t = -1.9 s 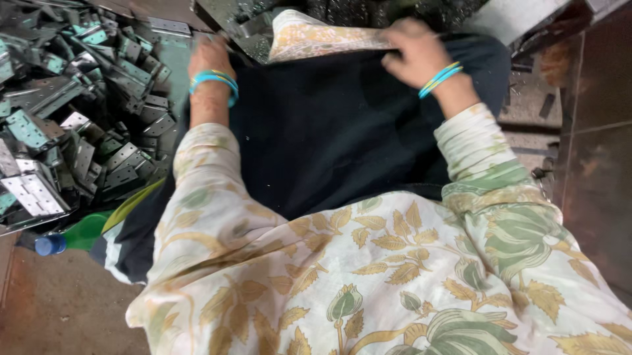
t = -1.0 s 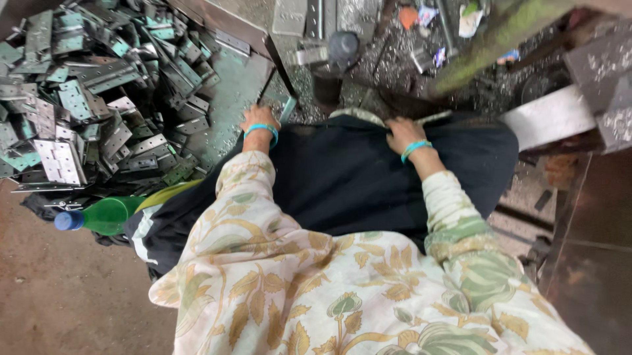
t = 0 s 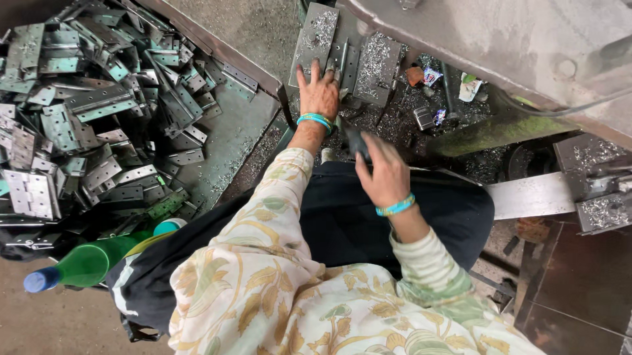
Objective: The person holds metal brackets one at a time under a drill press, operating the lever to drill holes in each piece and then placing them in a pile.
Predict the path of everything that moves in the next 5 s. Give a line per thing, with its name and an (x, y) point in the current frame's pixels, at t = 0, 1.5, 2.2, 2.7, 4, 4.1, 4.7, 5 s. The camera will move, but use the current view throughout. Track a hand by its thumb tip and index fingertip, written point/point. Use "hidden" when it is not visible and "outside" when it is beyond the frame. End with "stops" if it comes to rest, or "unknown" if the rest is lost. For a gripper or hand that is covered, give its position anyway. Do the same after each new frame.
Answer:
drill press lever with black knob: (352, 138) (347, 156) (348, 142) (350, 152) (340, 151) (340, 151) (346, 154) (347, 148)
steel hinge: (343, 63) (350, 45) (348, 37) (351, 34) stops
steel hinge: (240, 78) (240, 78) (240, 78) (240, 78) (230, 101) (229, 118) (228, 139) (225, 94)
left hand: (333, 90)/(335, 76) (340, 74)/(343, 53) (338, 78)/(338, 62) (345, 64)/(342, 50) (252, 121)/(250, 114) (247, 133)/(240, 130) (233, 138)/(206, 120) (234, 105)/(212, 75)
right hand: (360, 156)/(366, 132) (349, 197)/(352, 167) (353, 179)/(354, 155) (353, 184)/(354, 161) (347, 187)/(343, 164) (347, 187)/(344, 164) (350, 189)/(346, 166) (349, 184)/(347, 161)

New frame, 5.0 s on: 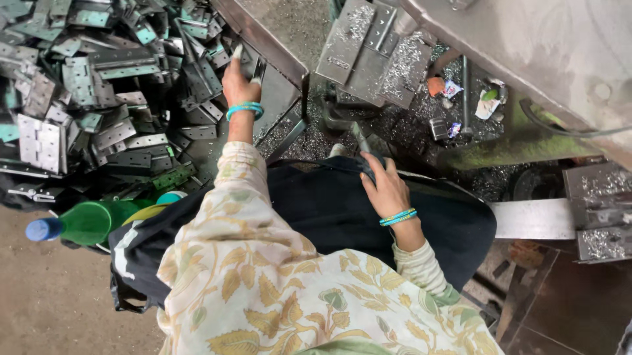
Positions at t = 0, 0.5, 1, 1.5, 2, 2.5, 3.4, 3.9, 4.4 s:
drill press lever with black knob: (362, 143) (366, 150) (362, 149) (356, 160) (355, 167) (354, 164) (364, 151) (358, 159) (354, 169)
steel hinge: (256, 71) (368, 74) (372, 60) (370, 58) (378, 54) (378, 50) (377, 44) (383, 39) (385, 42)
left hand: (258, 86)/(242, 53) (351, 83)/(360, 56) (359, 89)/(361, 74) (357, 92)/(358, 74) (360, 93)/(362, 75) (361, 77)/(365, 61) (364, 76)/(362, 60) (367, 70)/(368, 54) (375, 63)/(373, 48)
right hand: (362, 176)/(363, 153) (362, 180)/(365, 156) (360, 178)/(365, 152) (352, 192)/(354, 171) (350, 199)/(351, 178) (350, 199)/(348, 174) (359, 178)/(360, 158) (354, 196)/(355, 172) (349, 204)/(348, 180)

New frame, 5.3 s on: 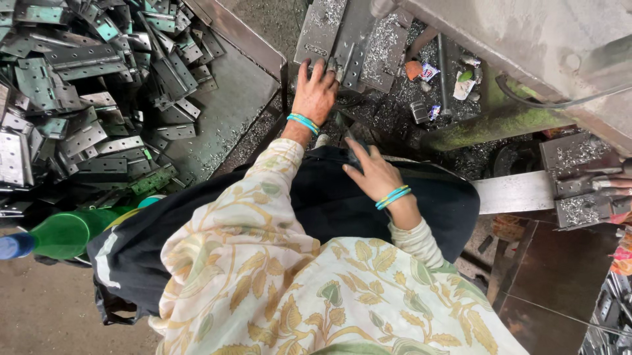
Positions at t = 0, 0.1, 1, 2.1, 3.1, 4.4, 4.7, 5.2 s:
drill press lever with black knob: (349, 133) (352, 138) (360, 145) (344, 144) (342, 156) (339, 139) (342, 137) (349, 137)
steel hinge: (346, 65) (345, 71) (352, 58) (357, 27) (365, 20) (361, 11) stops
steel hinge: hidden hidden hidden hidden hidden (188, 62) (226, 60) (350, 52)
left hand: (333, 90)/(333, 80) (338, 86)/(337, 76) (342, 83)/(343, 64) (343, 56)/(346, 42) (351, 51)/(351, 39) (216, 86)/(215, 80) (226, 65)/(226, 59) (345, 94)/(351, 79)
right hand: (348, 169)/(351, 139) (355, 152)/(361, 123) (354, 102)/(357, 83) (342, 177)/(343, 155) (340, 189)/(339, 166) (344, 170)/(342, 150) stops

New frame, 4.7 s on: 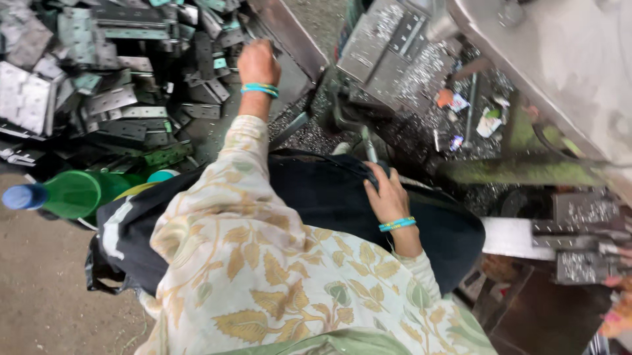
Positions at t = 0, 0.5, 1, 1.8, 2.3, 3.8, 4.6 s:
drill press lever with black knob: (370, 151) (377, 152) (375, 150) (362, 161) (368, 157) (367, 155) (378, 150)
steel hinge: (269, 49) (394, 70) (397, 57) (401, 51) (408, 47) (416, 31) (379, 87)
left hand: (267, 54)/(269, 49) (380, 109)/(389, 96) (376, 86)/(377, 74) (380, 81)/(386, 64) (387, 72)/(389, 62) (395, 57)/(395, 46) (369, 98)/(375, 85)
right hand: (366, 182)/(368, 162) (368, 180)/(371, 161) (367, 179)/(371, 159) (354, 195)/(356, 172) (361, 187)/(365, 171) (359, 189)/(362, 172) (384, 157)/(397, 130)

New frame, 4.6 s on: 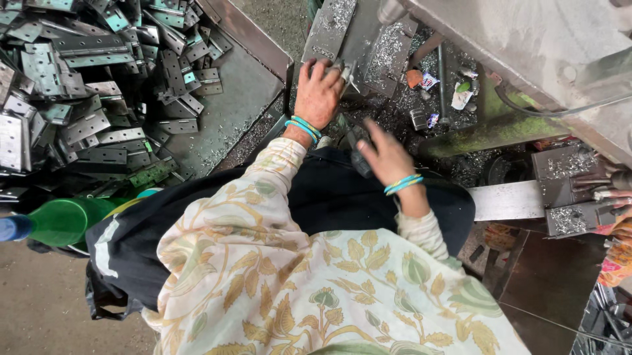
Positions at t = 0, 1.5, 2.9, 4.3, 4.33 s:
steel hinge: (345, 77) (357, 46) (371, 20) (368, 9) (368, 9)
left hand: (336, 89)/(340, 76) (346, 75)/(344, 66) (355, 53)/(356, 35) (209, 100)/(197, 88) (208, 98)/(194, 84)
right hand: (359, 143)/(368, 115) (340, 180)/(344, 152) (349, 171)/(350, 149) (352, 161)/(349, 141) (352, 161)/(349, 140)

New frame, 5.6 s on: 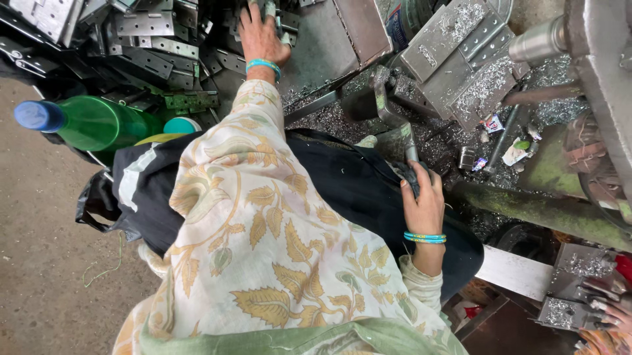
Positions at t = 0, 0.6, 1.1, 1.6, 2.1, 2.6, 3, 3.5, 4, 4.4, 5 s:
drill press lever with black knob: (410, 150) (411, 149) (417, 150) (420, 155) (421, 156) (418, 159) (387, 170) (385, 167) (390, 170) (400, 159) (400, 165)
steel hinge: hidden hidden (264, 54) (304, 16) (468, 95) (447, 80) (458, 73) (468, 62) (471, 58) (467, 55) (471, 60)
steel hinge: (283, 24) (299, 55) (312, 44) stops
left hand: (281, 41)/(270, 22) (294, 63)/(285, 33) (288, 68)/(264, 37) (298, 29)/outside (458, 112)/(482, 108) (424, 99)/(426, 86) (424, 95)/(436, 80) (441, 82)/(450, 66) (447, 76)/(454, 62) (439, 77)/(446, 62) (438, 81)/(445, 68)
right hand: (405, 181)/(413, 160) (405, 181)/(414, 161) (405, 183)/(414, 162) (405, 184)/(416, 164) (406, 186)/(418, 165) (403, 184)/(425, 157) (371, 200)/(384, 178) (369, 199)/(378, 180) (376, 196)/(384, 178) (383, 189)/(390, 170) (382, 195)/(390, 176)

